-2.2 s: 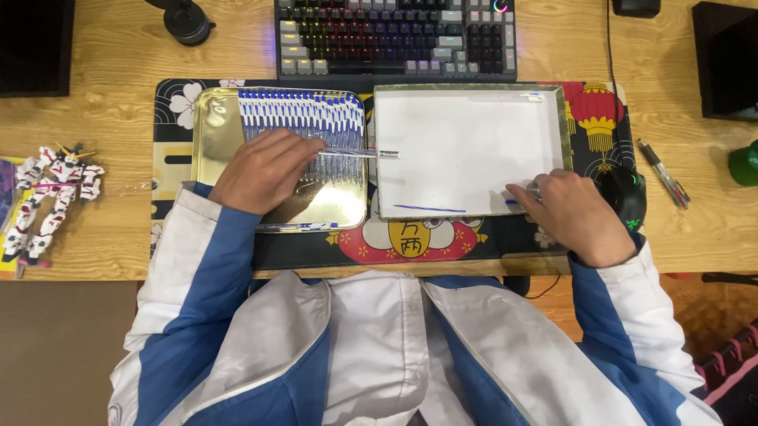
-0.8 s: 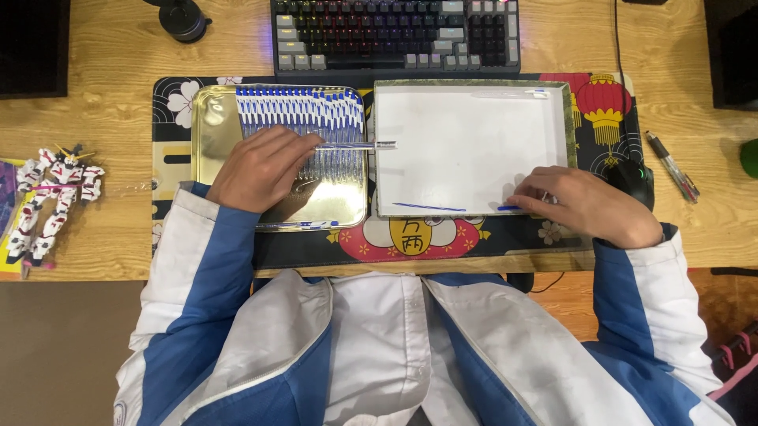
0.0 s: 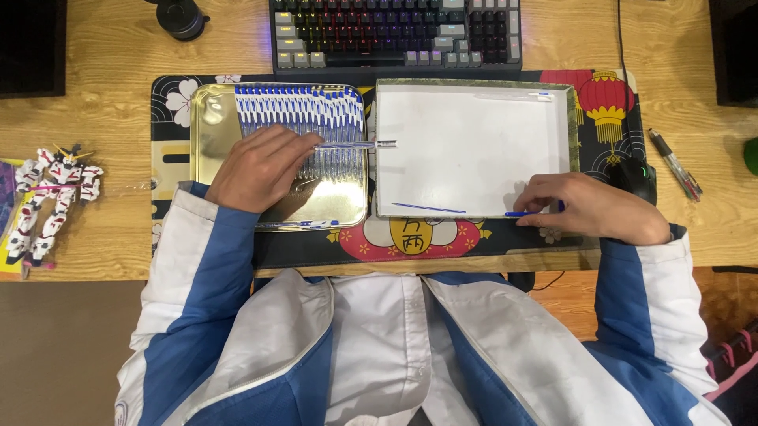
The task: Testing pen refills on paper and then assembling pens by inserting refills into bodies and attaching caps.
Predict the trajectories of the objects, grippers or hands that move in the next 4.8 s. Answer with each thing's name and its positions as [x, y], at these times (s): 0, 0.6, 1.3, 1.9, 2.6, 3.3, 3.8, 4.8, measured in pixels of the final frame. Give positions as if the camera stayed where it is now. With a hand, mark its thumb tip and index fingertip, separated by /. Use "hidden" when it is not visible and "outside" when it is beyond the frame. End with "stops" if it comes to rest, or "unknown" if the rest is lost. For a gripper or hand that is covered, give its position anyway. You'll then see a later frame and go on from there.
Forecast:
clear pen barrel with white clip: [348, 144] [346, 140] [347, 154] [353, 166] [352, 168] [351, 167] [352, 175] [340, 169]
blue pen plunger cap: [519, 214] [483, 143] [418, 151] [434, 157] [433, 159] [430, 159] [428, 173] [407, 171]
left hand: [309, 154]/[319, 139] [298, 154]/[316, 140] [296, 160]/[322, 152] [309, 170]/[329, 167] [308, 170]/[330, 166] [307, 170]/[329, 165] [306, 175]/[333, 168] [319, 175]/[330, 159]
right hand: [520, 225]/[516, 218] [467, 152]/[465, 144] [409, 156]/[402, 150] [424, 162]/[420, 160] [423, 167]/[422, 160] [417, 168]/[417, 163] [407, 178]/[407, 180] [396, 171]/[387, 167]

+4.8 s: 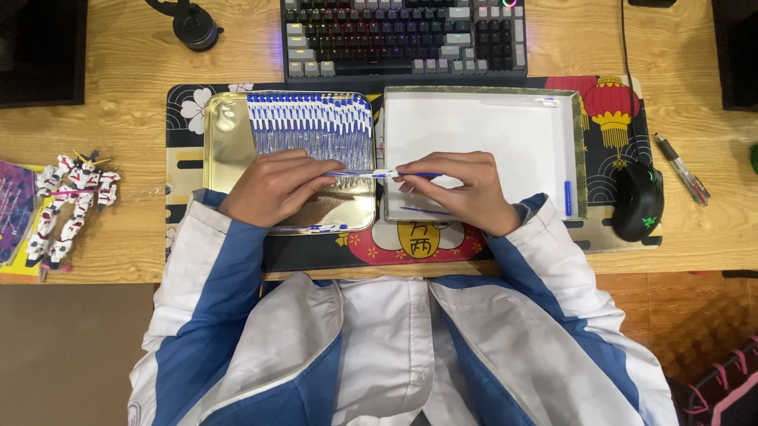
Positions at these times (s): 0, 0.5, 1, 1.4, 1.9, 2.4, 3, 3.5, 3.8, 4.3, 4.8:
clear pen barrel with white clip: [353, 174] [355, 177] [360, 187] [359, 185] [364, 184] [368, 184] [371, 185] [374, 181] [295, 111] [225, 126] [242, 139]
blue pen plunger cap: [420, 175] [416, 174] [409, 196] hidden hidden hidden hidden hidden hidden hidden hidden
left hand: [332, 180]/[342, 165] [336, 184]/[349, 170] [337, 186]/[349, 171] [339, 186]/[349, 172] [343, 188]/[354, 173] [344, 185]/[358, 164] [349, 186]/[366, 168] [349, 185]/[365, 167] [290, 143]/[292, 108] [233, 143]/[226, 138] [252, 165]/[230, 124]
right hand: [408, 175]/[399, 172] [402, 183]/[388, 173] [421, 201]/[373, 184] [399, 201]/[378, 184] [379, 199]/[370, 182] [395, 202]/[374, 177] [393, 195]/[375, 179] [390, 192]/[377, 168] [410, 169]/[394, 133] [409, 176]/[389, 140] [401, 184]/[382, 151]

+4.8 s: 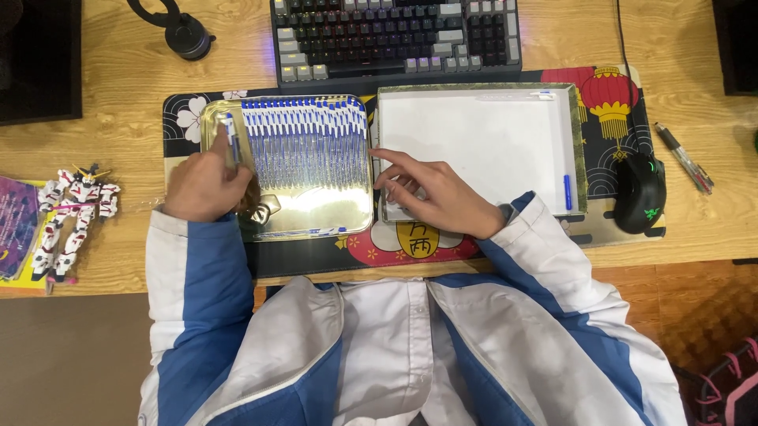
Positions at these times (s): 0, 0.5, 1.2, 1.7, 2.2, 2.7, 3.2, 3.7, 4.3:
empty clear pen barrel with white clip: [516, 96] [516, 96] [516, 96] [516, 96] [515, 96] [479, 141] [412, 148] [382, 161] [393, 145]
left hand: [246, 171]/[223, 131] [259, 158]/[233, 129] [236, 138]/[242, 127] [241, 139]/[240, 121] [244, 138]/[243, 117] [254, 141]/[263, 120] [333, 143]/[346, 123] [377, 168]/[384, 144] [366, 165]/[369, 141]
right hand: [393, 185]/[372, 152] [388, 191]/[366, 170] [390, 198]/[368, 161] [451, 141]/[450, 117] [513, 131]/[514, 105] [474, 147]/[476, 139] [414, 152]/[406, 146] [385, 166]/[372, 159] [395, 161]/[381, 129]

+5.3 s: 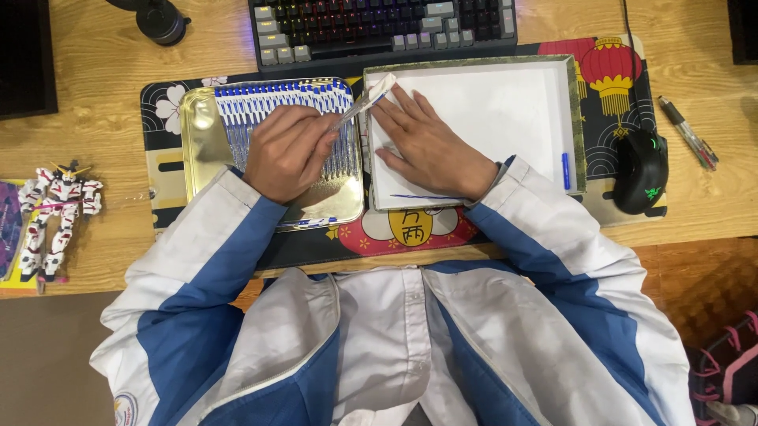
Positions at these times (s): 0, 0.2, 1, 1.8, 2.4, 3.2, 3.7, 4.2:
empty clear pen barrel with white clip: [361, 104] [381, 128] [496, 75] [520, 71] stops
clear pen with white clip: [298, 224] [298, 224] [298, 224] [298, 224] [298, 224] [297, 225] [318, 204] [336, 150]
blue pen plunger cap: [333, 220] [333, 220] [333, 220] [333, 220] [333, 220] [331, 222] [354, 204] [364, 135]
left hand: [336, 138]/[342, 121] [351, 145]/[356, 132] [334, 129]/[339, 124] [343, 163]/[339, 162] [334, 211]/[312, 202] [325, 228]/[324, 225] [345, 211]/[363, 203] [346, 157]/[363, 124]
right hand: [378, 155]/[370, 110] [382, 156]/[372, 112] [501, 81]/[500, 72] [535, 73]/[550, 73] [549, 44]/[559, 55] [532, 50]/[537, 61] [477, 80]/[474, 80] [369, 199]/[365, 198]

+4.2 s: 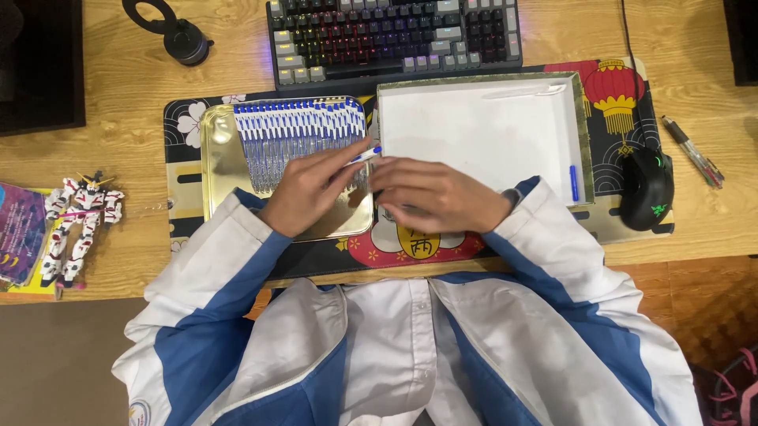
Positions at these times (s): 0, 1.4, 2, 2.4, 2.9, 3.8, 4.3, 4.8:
clear pen with white clip: [349, 163] [370, 160] [362, 180] [361, 178] [365, 183] stops
blue pen plunger cap: [377, 149] [393, 137] [407, 171] [453, 134] [539, 156] [524, 182] [516, 188] [514, 193]
left hand: [359, 169]/[376, 139] [359, 175]/[381, 148] [354, 179]/[392, 164] [342, 181]/[390, 160] [342, 191]/[393, 167] stops
right hand: [380, 210]/[377, 209] [369, 197]/[374, 205] [410, 171]/[412, 186] [468, 139]/[452, 129] [548, 158]/[563, 177] [530, 192]/[548, 199] [522, 198]/[539, 207] [526, 204]/[525, 204]

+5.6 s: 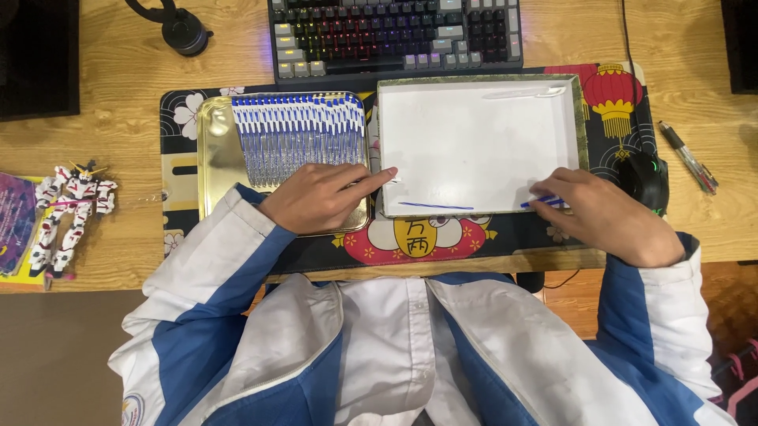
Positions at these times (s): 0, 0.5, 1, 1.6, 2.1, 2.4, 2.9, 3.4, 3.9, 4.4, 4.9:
clear pen with white clip: [361, 186] [361, 185] [361, 186] [358, 181] [358, 179] [360, 178] [357, 175] [336, 168] [330, 164] stops
thin blue ink refill: hidden hidden hidden hidden hidden hidden [401, 161] [408, 151] [433, 177] [427, 209] [422, 211]
left hand: [352, 186]/[390, 170] [353, 186]/[389, 171] [345, 187]/[389, 173] [362, 183]/[381, 184] [363, 185]/[378, 182] [363, 186]/[379, 180] [348, 182]/[394, 169] [342, 167]/[374, 153] [345, 165]/[371, 148] stops
right hand: [536, 209]/[530, 190] [547, 207]/[554, 206] [536, 197]/[537, 181] [402, 184]/[396, 164] [395, 183]/[394, 172] [397, 179]/[397, 174] [408, 163]/[399, 159] [438, 151]/[424, 148] [420, 182]/[411, 177] [409, 221]/[400, 213] [404, 224]/[387, 215]

